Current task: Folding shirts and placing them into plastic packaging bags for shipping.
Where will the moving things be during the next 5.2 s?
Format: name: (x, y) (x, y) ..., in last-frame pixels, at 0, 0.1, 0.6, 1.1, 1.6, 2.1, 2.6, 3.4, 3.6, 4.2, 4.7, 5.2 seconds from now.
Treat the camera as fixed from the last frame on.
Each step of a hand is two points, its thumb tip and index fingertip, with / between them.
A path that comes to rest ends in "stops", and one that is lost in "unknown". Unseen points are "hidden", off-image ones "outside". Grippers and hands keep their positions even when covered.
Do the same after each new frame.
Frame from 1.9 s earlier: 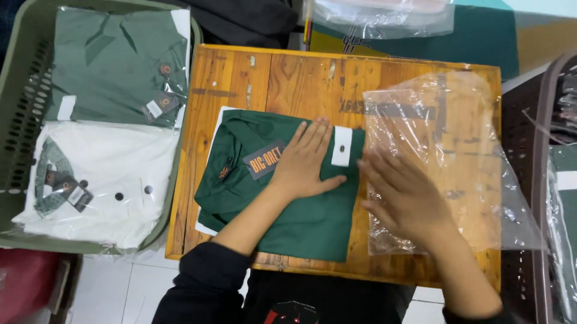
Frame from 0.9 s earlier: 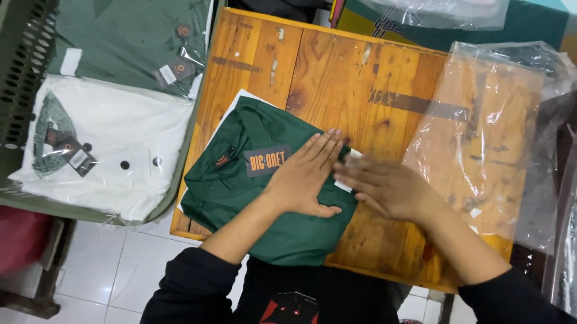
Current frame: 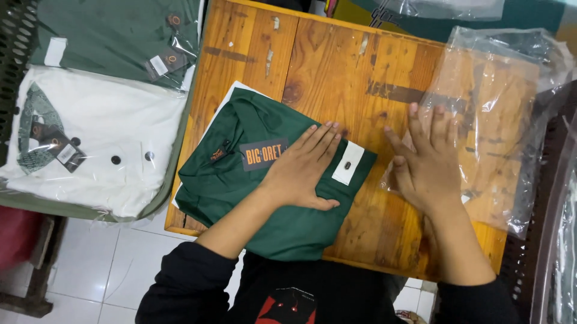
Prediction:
wrinkled clear plastic bag with white sticker: (478, 126) (488, 126) (472, 145) (404, 187) (373, 219) (320, 240) (233, 315) (17, 264) (1, 253) hidden hidden hidden
left hand: (341, 205)/(340, 135) (342, 205)/(340, 135) (343, 205)/(343, 134) (369, 173)/(352, 133) (345, 192)/(339, 135) (271, 256)/(232, 158) (189, 303)/(187, 284) (76, 252)/(38, 241) (16, 248)/outside (90, 198)/(77, 195) (93, 183)/(95, 179) (116, 195)/(127, 191)
right hand: (396, 155)/(384, 129) (378, 174)/(377, 125) (398, 187)/(436, 154) (353, 292)/(356, 226) (411, 202)/(405, 193) (373, 229)/(369, 194) (314, 316)/(294, 263) (54, 276)/(33, 266) (68, 288)/(20, 259) (107, 283)/(87, 274) (125, 287)/(99, 288) (224, 230)/(216, 230)

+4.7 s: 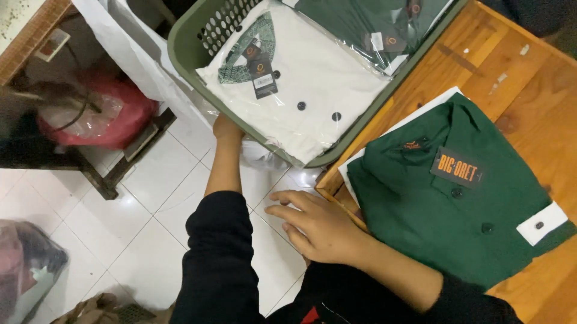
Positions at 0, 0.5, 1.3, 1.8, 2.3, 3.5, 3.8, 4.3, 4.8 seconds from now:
folded dark green polo shirt with tag: (455, 192) (455, 192) (476, 209) outside outside outside outside outside outside
left hand: (240, 116)/(239, 113) (254, 135)/(256, 136) (399, 186)/(391, 152) (453, 206)/(453, 204) (460, 206)/(460, 204) (462, 222)/(459, 213) (456, 215)/(455, 210) (466, 202)/(456, 186) (535, 251)/(562, 213)
right hand: (288, 223)/(267, 211) (407, 221)/(394, 216) (503, 215)/(517, 187) outside (446, 253)/(478, 232) outside outside outside (557, 282)/outside

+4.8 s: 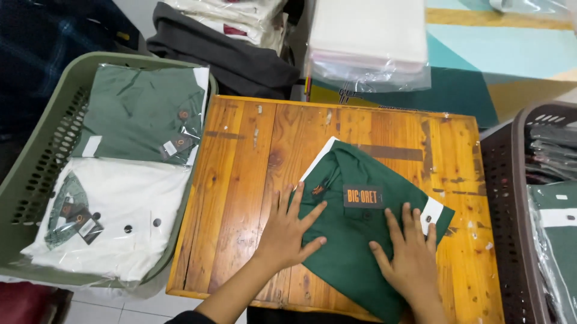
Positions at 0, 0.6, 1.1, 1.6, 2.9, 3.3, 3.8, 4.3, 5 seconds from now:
folded dark green polo shirt with tag: (365, 221) (351, 217) (341, 207) (341, 203) (344, 199) (343, 198) (343, 197) (344, 203) (359, 241)
smooth clear plastic packaging bag: hidden hidden hidden hidden hidden hidden hidden (366, 54) (334, 138)
left hand: (327, 239)/(326, 202) (330, 171)/(341, 159) (330, 170)/(335, 159) (331, 167)/(337, 158) (332, 165)/(339, 158) (332, 164)/(340, 158) (332, 164)/(340, 158) (332, 166)/(340, 155) (305, 148)/(316, 138)
right hand: (372, 243)/(387, 210) (372, 126)/(371, 119) (367, 84)/(366, 65) (359, 91)/(359, 84) (373, 76)/(373, 54) (374, 80)/(369, 68) (393, 75)/(377, 65) (366, 93)/(364, 88) (319, 219)/(318, 205)

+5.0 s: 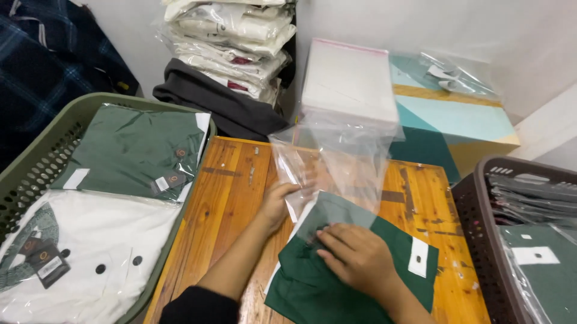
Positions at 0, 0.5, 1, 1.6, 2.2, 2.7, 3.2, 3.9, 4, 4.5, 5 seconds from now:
smooth clear plastic packaging bag: (329, 176) (257, 254) (269, 234) (284, 233) (303, 240) (282, 242) (298, 253) (280, 216) (277, 202) (338, 289) (284, 243)
smooth clear plastic packaging bag: hidden (354, 165) (352, 157) (518, 189) (527, 234) (539, 293) stops
left hand: (299, 187)/(309, 179) (196, 254)/(198, 243) (222, 284)/(218, 254) (229, 303)/(241, 269) (239, 264)/(228, 238) (227, 264)/(215, 238) (328, 293)/(320, 251) (194, 207)/(99, 220) (189, 215)/(140, 192) (262, 288)/(277, 219) (246, 210)/(232, 199)
right hand: (319, 251)/(319, 235) (380, 223)/(381, 208) (358, 193)/(354, 177) outside unknown

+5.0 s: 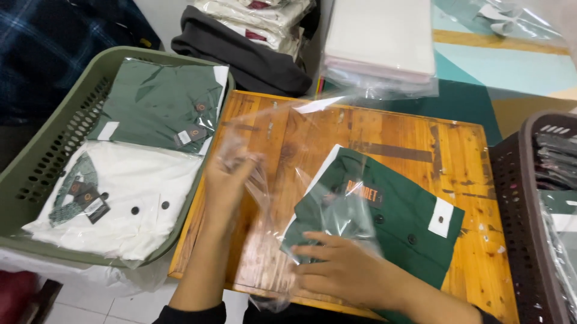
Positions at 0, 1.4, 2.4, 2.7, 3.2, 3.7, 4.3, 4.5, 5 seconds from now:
folded dark green polo shirt with tag: (374, 229) (380, 233) (392, 261) (385, 271) (386, 255) (389, 242) (384, 231) (382, 229) (377, 229)
smooth clear plastic packaging bag: (298, 193) (265, 198) (272, 163) (277, 169) (282, 176) (285, 171) (286, 163) stops
left hand: (260, 160)/(247, 149) (314, 253)/(298, 245) (313, 185)/(329, 168) (324, 199)/(342, 180) (330, 217)/(346, 186) (331, 228)/(348, 190) (331, 219)/(344, 192) (330, 221)/(343, 191) (330, 228)/(344, 190)
right hand: (309, 279)/(301, 282) (362, 220)/(359, 188) (380, 209)/(382, 202) (382, 209)/(375, 206) (383, 181)/(382, 179) (398, 170)/(400, 167) (318, 267)/(316, 246) (330, 256)/(321, 242) (307, 253)/(300, 240)

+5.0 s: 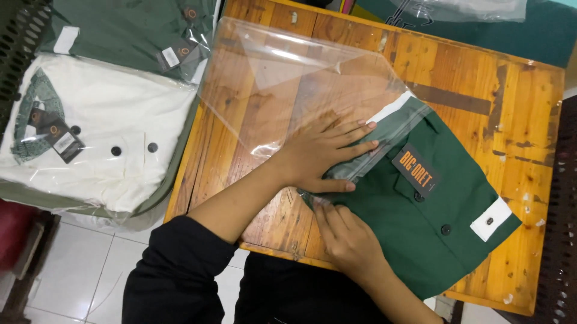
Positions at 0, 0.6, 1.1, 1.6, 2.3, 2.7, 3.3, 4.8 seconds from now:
folded dark green polo shirt with tag: (413, 196) (407, 195) (413, 189) (419, 196) (411, 196) (400, 187) (393, 189) (370, 170)
smooth clear plastic packaging bag: (302, 101) (304, 98) (315, 102) (308, 119) (327, 124) (333, 121) (332, 103) (317, 89)
left hand: (355, 189)/(377, 143) (344, 195)/(372, 139) (324, 203)/(317, 178) (301, 187)/(302, 186) (295, 191)/(297, 191) (292, 190)/(294, 189) (291, 190)/(293, 189) (273, 183)/(271, 185)
right hand: (324, 216)/(317, 200) (323, 236)/(323, 207) (325, 236)/(330, 203) (363, 226)/(356, 200) (316, 227)/(311, 194) (301, 208)/(301, 176) (320, 218)/(309, 187) (283, 215)/(271, 178)

